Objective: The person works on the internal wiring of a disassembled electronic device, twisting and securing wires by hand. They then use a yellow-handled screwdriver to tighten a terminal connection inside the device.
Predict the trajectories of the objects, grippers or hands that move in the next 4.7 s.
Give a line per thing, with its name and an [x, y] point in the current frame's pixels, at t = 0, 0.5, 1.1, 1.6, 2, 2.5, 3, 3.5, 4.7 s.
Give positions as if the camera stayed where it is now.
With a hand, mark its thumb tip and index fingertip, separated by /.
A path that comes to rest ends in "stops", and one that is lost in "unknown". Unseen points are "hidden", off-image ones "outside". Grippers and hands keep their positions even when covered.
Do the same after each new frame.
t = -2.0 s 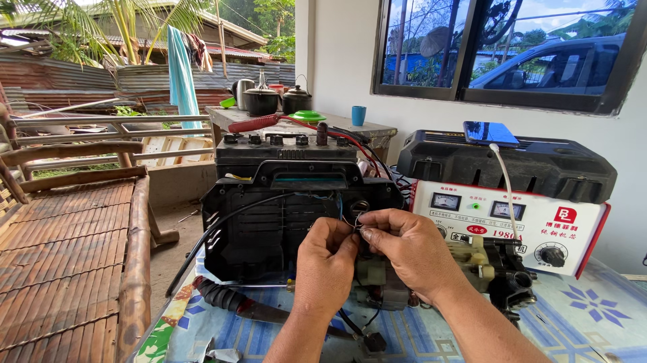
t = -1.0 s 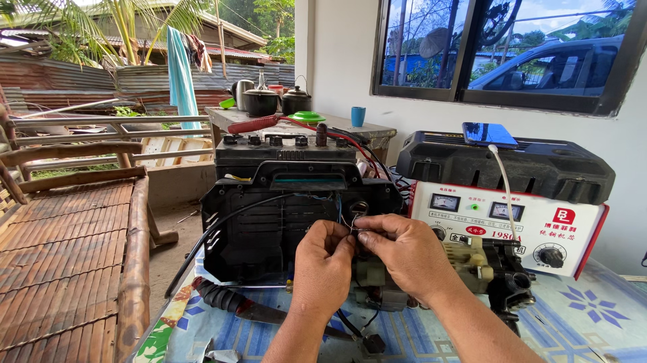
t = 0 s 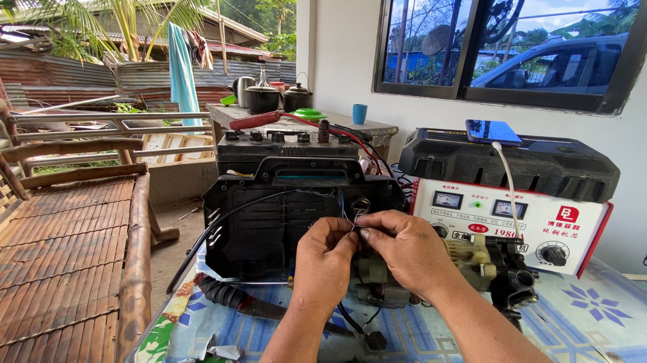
right hand: [363, 231]/[359, 228] [364, 231]/[358, 229] [365, 231]/[361, 230] [363, 231]/[360, 230] [364, 230]/[357, 229] [364, 234]/[359, 231] [366, 230]/[361, 232] [365, 228]/[360, 228] [374, 222]/[373, 213]

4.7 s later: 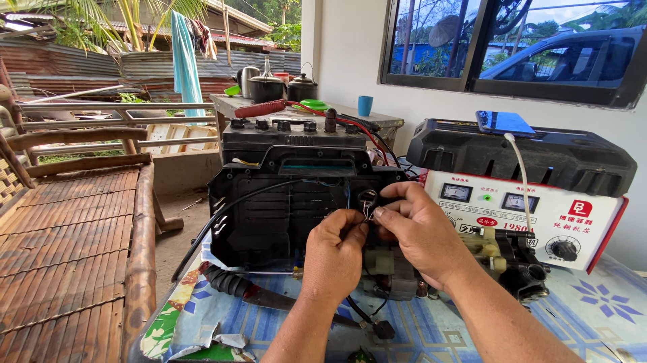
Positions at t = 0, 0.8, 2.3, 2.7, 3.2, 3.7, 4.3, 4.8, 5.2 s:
right hand: [381, 212]/[380, 203] [371, 224]/[366, 217] [376, 226]/[368, 206] [368, 228]/[364, 216] [372, 226]/[371, 229] [367, 226]/[369, 215] [370, 226]/[363, 215] [369, 224]/[364, 219] [369, 221]/[368, 223]

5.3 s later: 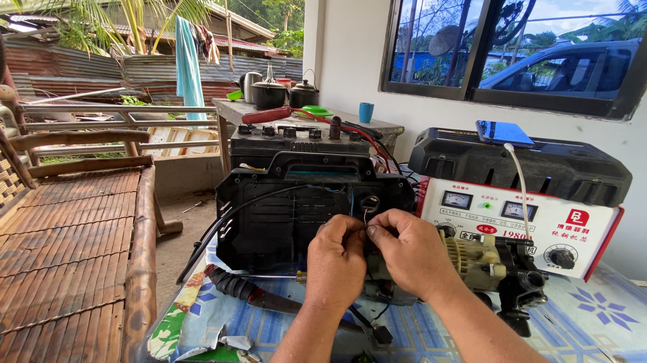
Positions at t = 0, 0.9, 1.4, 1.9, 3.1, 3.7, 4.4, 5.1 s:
right hand: [371, 227]/[370, 233] [374, 224]/[369, 237] [372, 236]/[366, 216] [369, 229]/[368, 230] [372, 231]/[367, 217] [374, 225]/[371, 233] [371, 235]/[369, 226] [370, 230]/[369, 226]

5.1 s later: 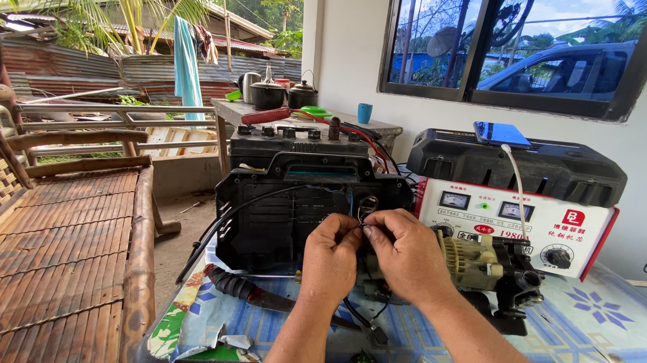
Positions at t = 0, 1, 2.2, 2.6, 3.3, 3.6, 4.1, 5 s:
right hand: [368, 229]/[367, 225] [367, 232]/[365, 222] [372, 224]/[368, 229] [374, 223]/[370, 241] [368, 234]/[367, 225] [371, 229]/[368, 236] [368, 234]/[367, 220] [370, 228]/[372, 222]

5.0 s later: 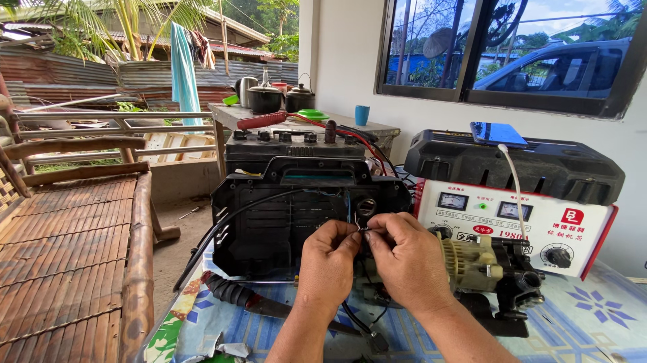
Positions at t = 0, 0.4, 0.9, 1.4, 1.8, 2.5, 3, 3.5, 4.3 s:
right hand: [369, 234]/[370, 227] [370, 235]/[369, 235] [379, 222]/[373, 225] [374, 227]/[365, 237] [372, 231]/[370, 238] [369, 229]/[367, 227] [376, 222]/[376, 241] [377, 217]/[372, 233] [374, 226]/[374, 222]

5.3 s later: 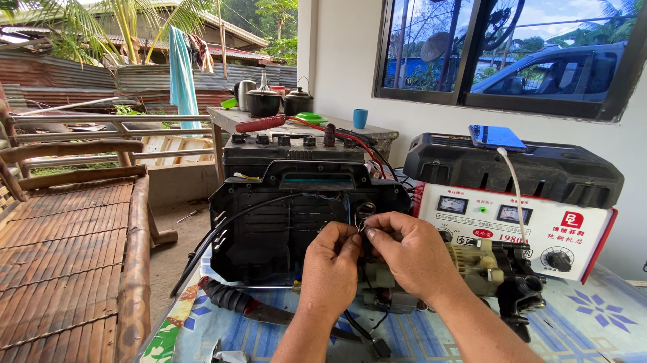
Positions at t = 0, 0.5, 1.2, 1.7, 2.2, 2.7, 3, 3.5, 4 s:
right hand: [370, 232]/[365, 230] [367, 234]/[364, 225] [367, 231]/[364, 229] [368, 229]/[363, 235] [373, 223]/[363, 230] [385, 219]/[367, 219] [378, 231]/[368, 217] [376, 234]/[364, 220] [375, 237]/[374, 211]

